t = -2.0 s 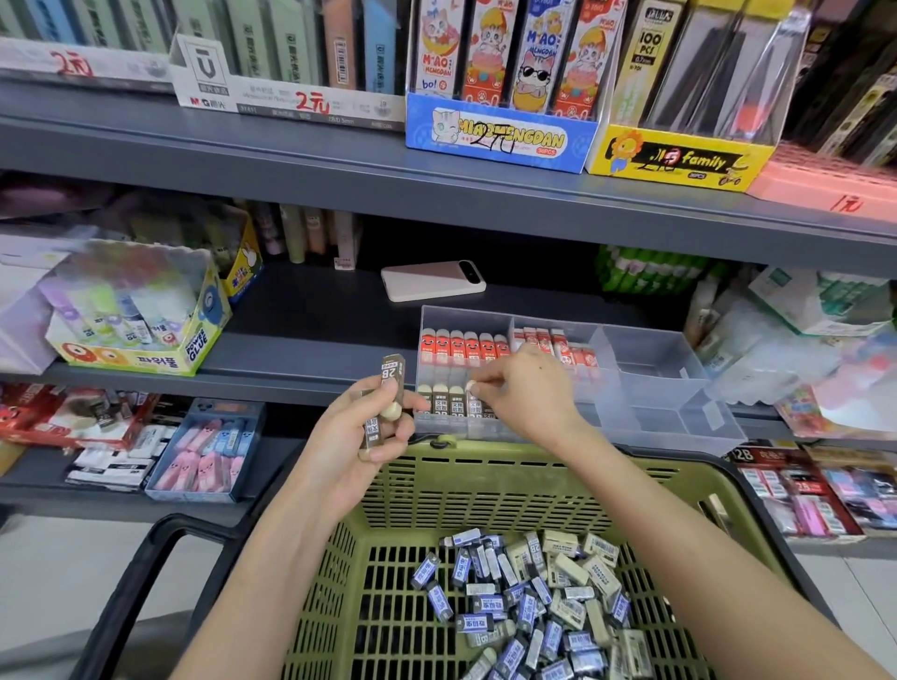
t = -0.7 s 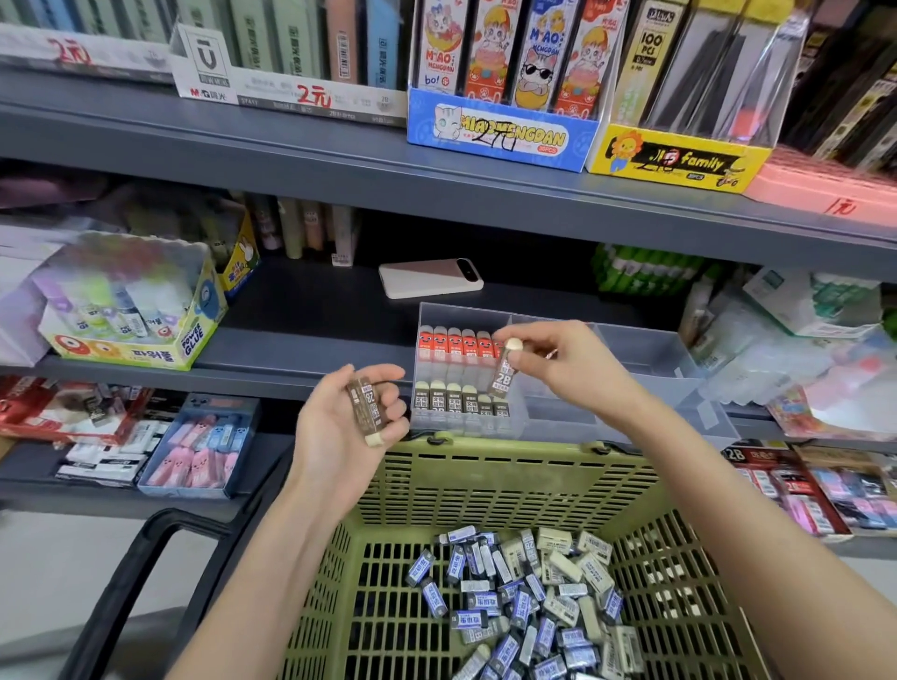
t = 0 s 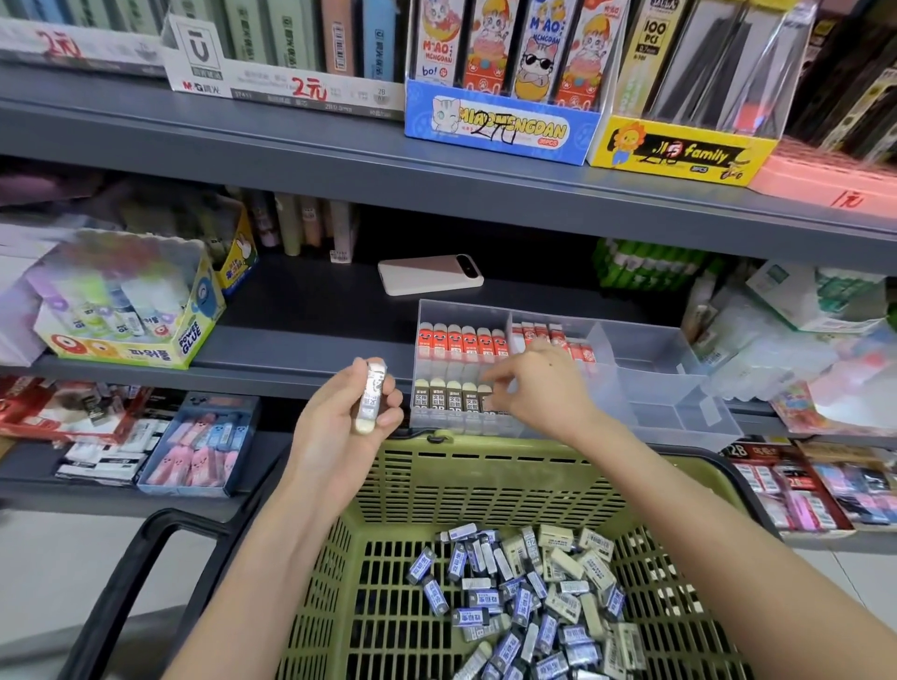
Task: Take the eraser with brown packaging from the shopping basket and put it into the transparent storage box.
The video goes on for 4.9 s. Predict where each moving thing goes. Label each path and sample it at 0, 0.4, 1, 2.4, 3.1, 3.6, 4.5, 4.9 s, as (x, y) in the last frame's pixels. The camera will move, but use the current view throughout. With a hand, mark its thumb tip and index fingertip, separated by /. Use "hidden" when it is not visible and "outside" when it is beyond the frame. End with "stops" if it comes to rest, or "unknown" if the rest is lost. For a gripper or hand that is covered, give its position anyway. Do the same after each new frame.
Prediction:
brown 2B eraser: (370, 395) (429, 400) (504, 409) stops
left hand: (367, 360)/(390, 365) (423, 381)/(429, 399) (510, 349)/(490, 367) (435, 432)/(428, 407) (344, 584)/(331, 545) (338, 577)/(331, 548) (381, 497)/(370, 497) (397, 502)/(389, 501)
right hand: (483, 382)/(476, 371) (407, 409)/(406, 377) (505, 394)/(486, 359) (536, 462)/(530, 451) outside/(379, 677) outside outside outside/(405, 656)

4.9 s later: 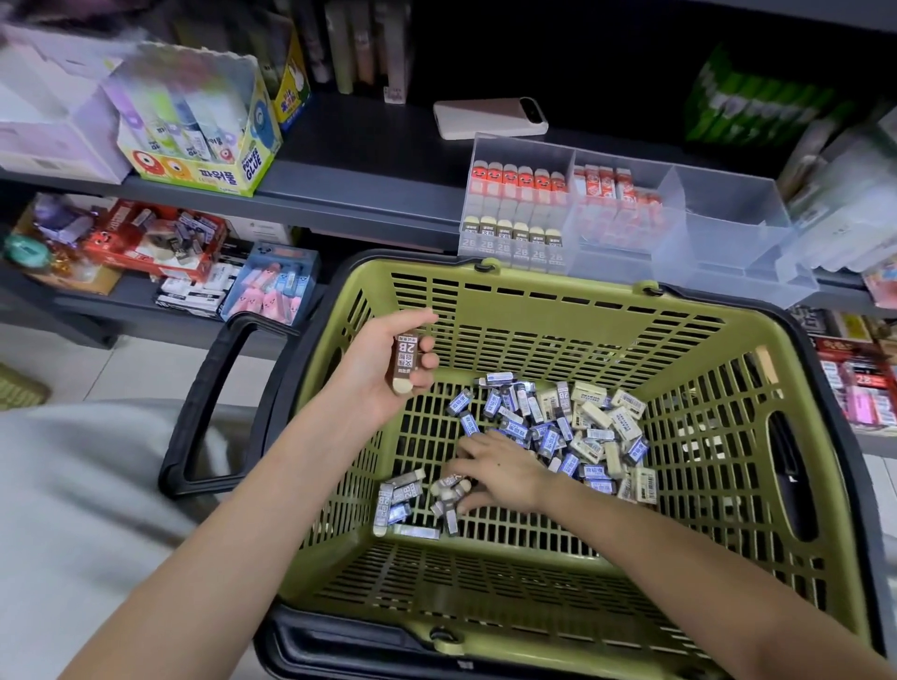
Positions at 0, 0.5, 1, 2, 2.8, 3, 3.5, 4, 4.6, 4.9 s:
brown 2B eraser: hidden hidden hidden (438, 522) (567, 221) (513, 203) (478, 223) (476, 219) (473, 214) (471, 211)
brown 2B eraser: hidden hidden hidden (452, 348) (461, 236) (431, 223) (425, 224) (422, 219) (477, 177) (520, 194)
brown 2B eraser: hidden hidden hidden hidden (413, 199) (383, 194) (370, 199) (366, 198) (381, 190) (378, 185)
left hand: (442, 320)/(435, 322) (443, 327)/(434, 324) (431, 280)/(458, 294) (460, 325)/(457, 318) (465, 207)/(450, 199) (432, 195)/(420, 186) (413, 191)/(410, 190) (408, 186)/(405, 187) (421, 183)/(424, 188) (399, 169)/(419, 186)
right hand: (456, 508)/(443, 468) (458, 494)/(442, 452) (436, 352)/(466, 325) (444, 530)/(454, 503) (564, 221)/(569, 229) (514, 209)/(515, 215) (488, 221)/(482, 219) (452, 180)/(457, 201) (470, 205)/(473, 180) (487, 209)/(506, 194)

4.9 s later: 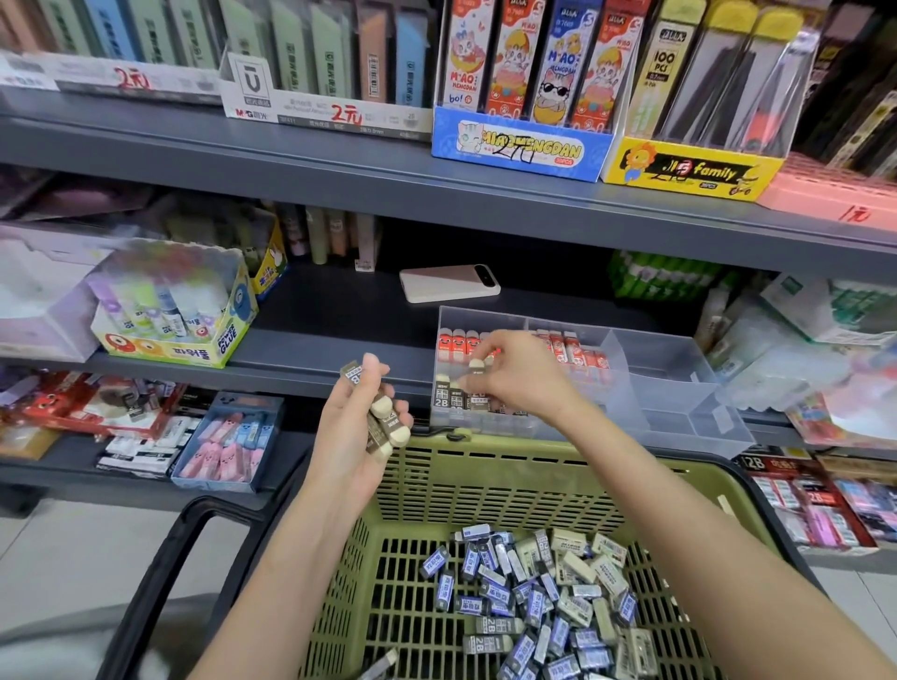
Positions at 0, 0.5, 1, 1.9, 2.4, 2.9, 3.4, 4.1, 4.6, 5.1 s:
brown 2B eraser: (484, 363) (460, 391) stops
brown 2B eraser: (355, 374) (371, 391) (435, 365) (476, 393) stops
brown 2B eraser: hidden (390, 431) (395, 424) (393, 423) (386, 408) (521, 387) (490, 395) stops
brown 2B eraser: hidden hidden (383, 436) (382, 441) (381, 441) (378, 446) (379, 438) (397, 417) (512, 398) (507, 399)
brown 2B eraser: hidden hidden hidden hidden hidden (382, 415) (386, 411) (374, 397) (389, 403) (402, 382)
left hand: (374, 358)/(392, 370) (347, 354)/(398, 379) (359, 353)/(410, 356) (359, 357)/(405, 366) (345, 357)/(385, 365) (382, 365)/(402, 381) (382, 370)/(407, 377) (375, 372)/(385, 363) (375, 378)/(386, 365) (396, 373)/(405, 352)
right hand: (455, 380)/(471, 365) (450, 367)/(453, 361) (450, 347)/(453, 352) (471, 369)/(466, 372) (383, 433)/(396, 422) (516, 364)/(521, 358) (490, 377)/(490, 385) (410, 418)/(409, 420) (502, 375)/(503, 379) (510, 374)/(503, 376)

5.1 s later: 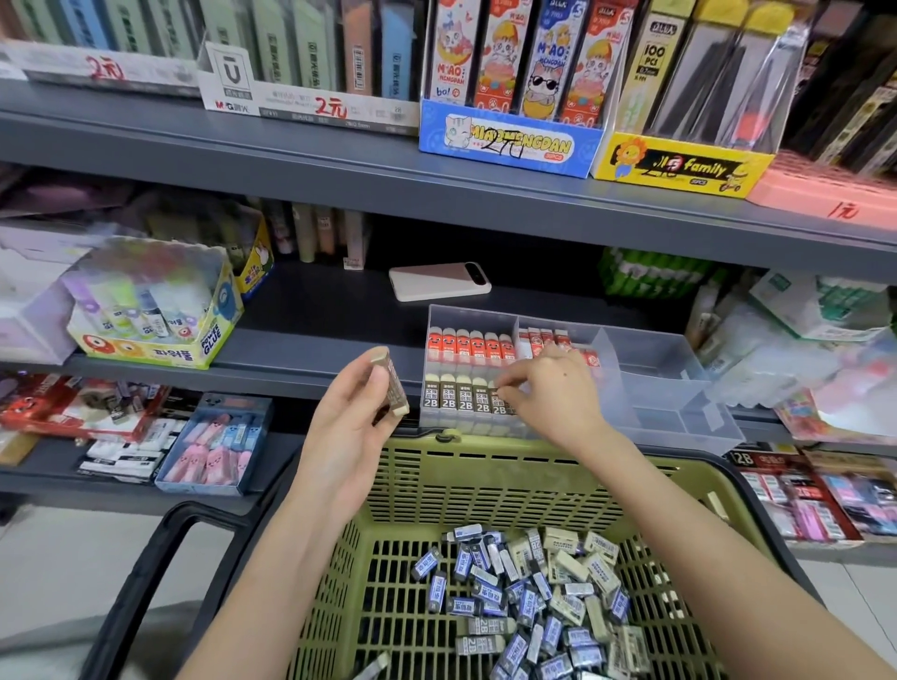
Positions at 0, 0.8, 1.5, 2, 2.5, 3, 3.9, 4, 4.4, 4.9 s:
brown 2B eraser: (390, 383) (519, 369) (511, 399) stops
left hand: (384, 373)/(392, 352) (470, 444)/(465, 404) (471, 444)/(463, 404) (458, 451)/(452, 405) (344, 525)/(344, 485) (389, 532)/(393, 496) (382, 522)/(375, 518) (388, 529)/(381, 529) (417, 556)/(389, 566) (409, 554)/(399, 543)
right hand: (500, 373)/(493, 375) (523, 341)/(516, 345) (509, 375)/(502, 367) (517, 561)/(516, 561) outside/(350, 663) (412, 608)/(422, 591) outside outside/(368, 675) (379, 649)/(363, 632) outside

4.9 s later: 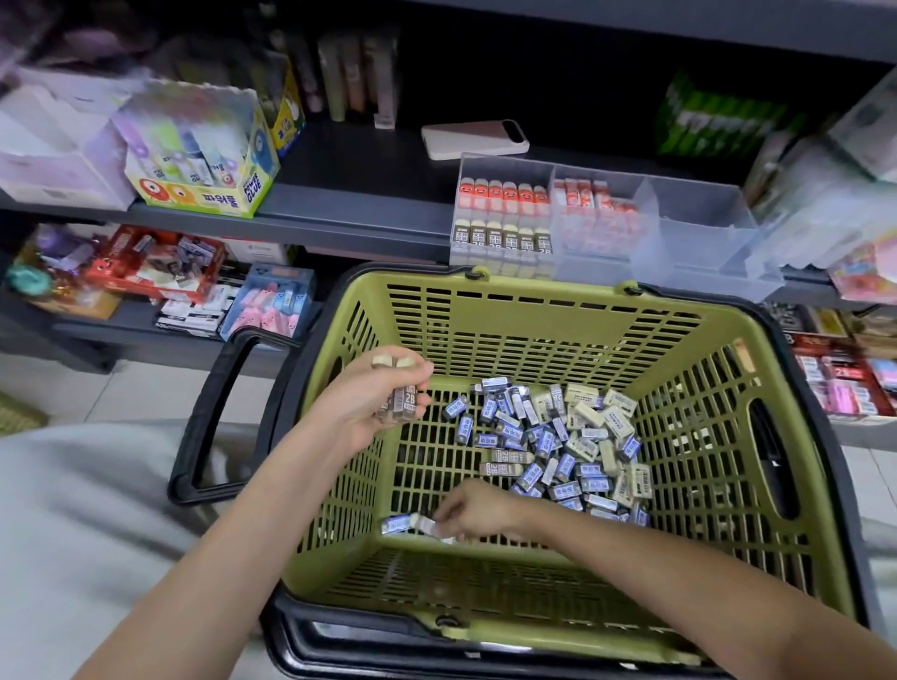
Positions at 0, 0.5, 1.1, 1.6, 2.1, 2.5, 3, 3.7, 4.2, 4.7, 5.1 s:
brown 2B eraser: (502, 468) (502, 468) (499, 468) (527, 403) (551, 327) (489, 205) (462, 224) (459, 199) stops
brown 2B eraser: (512, 456) (512, 456) (498, 457) (527, 388) (532, 311) (413, 192) (410, 194) (498, 180) (478, 227) (478, 221) (478, 214)
brown 2B eraser: hidden hidden hidden hidden hidden hidden (407, 236) (416, 236) (385, 214) (400, 222) (412, 219)
brown 2B eraser: (432, 529) hidden hidden (465, 397) (471, 360) (398, 259) (393, 259) (399, 266) (365, 254) (384, 259) (393, 263)
left hand: (438, 371)/(430, 365) (507, 394)/(489, 381) (488, 370)/(473, 362) (515, 357)/(503, 387) (535, 336)/(531, 322) (418, 206)/(411, 207) (415, 207)/(414, 210) (420, 208)/(437, 220) (376, 196)/(398, 198) (398, 202)/(416, 199) (393, 196)/(420, 196)
right hand: (434, 532)/(434, 528) (505, 411)/(500, 411) (494, 471)/(511, 447) (522, 419)/(513, 394) (559, 330)/(556, 296) (480, 188)/(496, 188) (461, 220)/(460, 207) (499, 165)/(495, 166) (484, 227)/(482, 220) (404, 235)/(403, 228) (419, 249)/(406, 220)

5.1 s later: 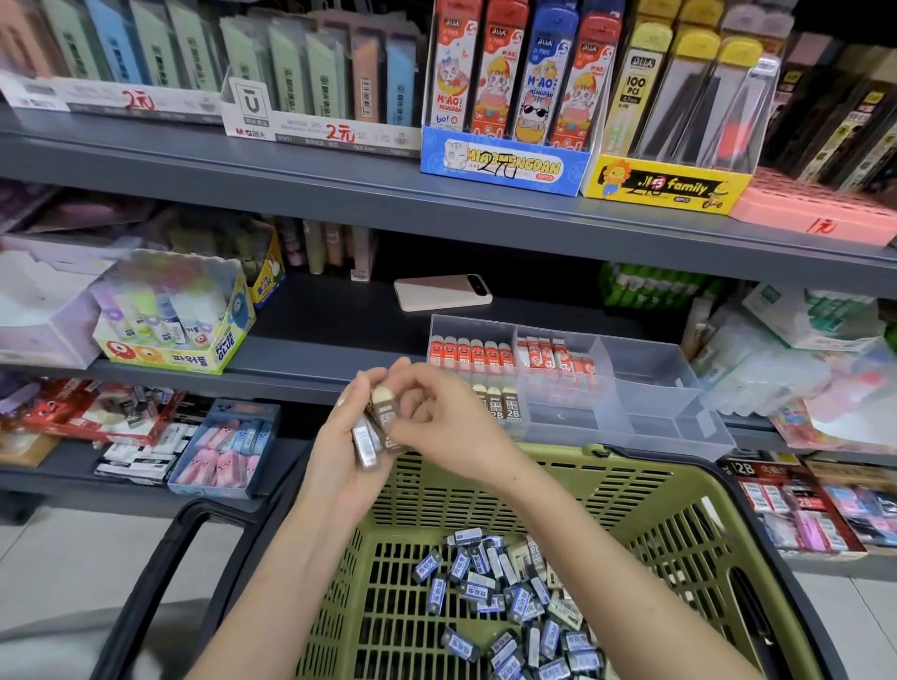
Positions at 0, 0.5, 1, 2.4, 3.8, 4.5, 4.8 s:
brown 2B eraser: (385, 412) (467, 393) (465, 390) (465, 390) (465, 390) hidden hidden
brown 2B eraser: (351, 417) (353, 412) (366, 407) hidden (482, 396) hidden hidden
brown 2B eraser: hidden hidden hidden (397, 404) (497, 398) (503, 402) (503, 402)
brown 2B eraser: (364, 446) (342, 438) (351, 440) (358, 418) (412, 410) (548, 361) (514, 391)
left hand: (367, 375)/(393, 369) (340, 367)/(362, 376) (352, 367)/(382, 372) (386, 392)/(390, 384) (405, 398)/(420, 387) (524, 411)/(518, 388) (500, 427)/(502, 407)
right hand: (391, 426)/(379, 397) (471, 392)/(475, 376) (364, 421)/(372, 423) (402, 396)/(413, 397) (498, 377)/(502, 353) (549, 345)/(553, 332) (512, 372)/(510, 358)

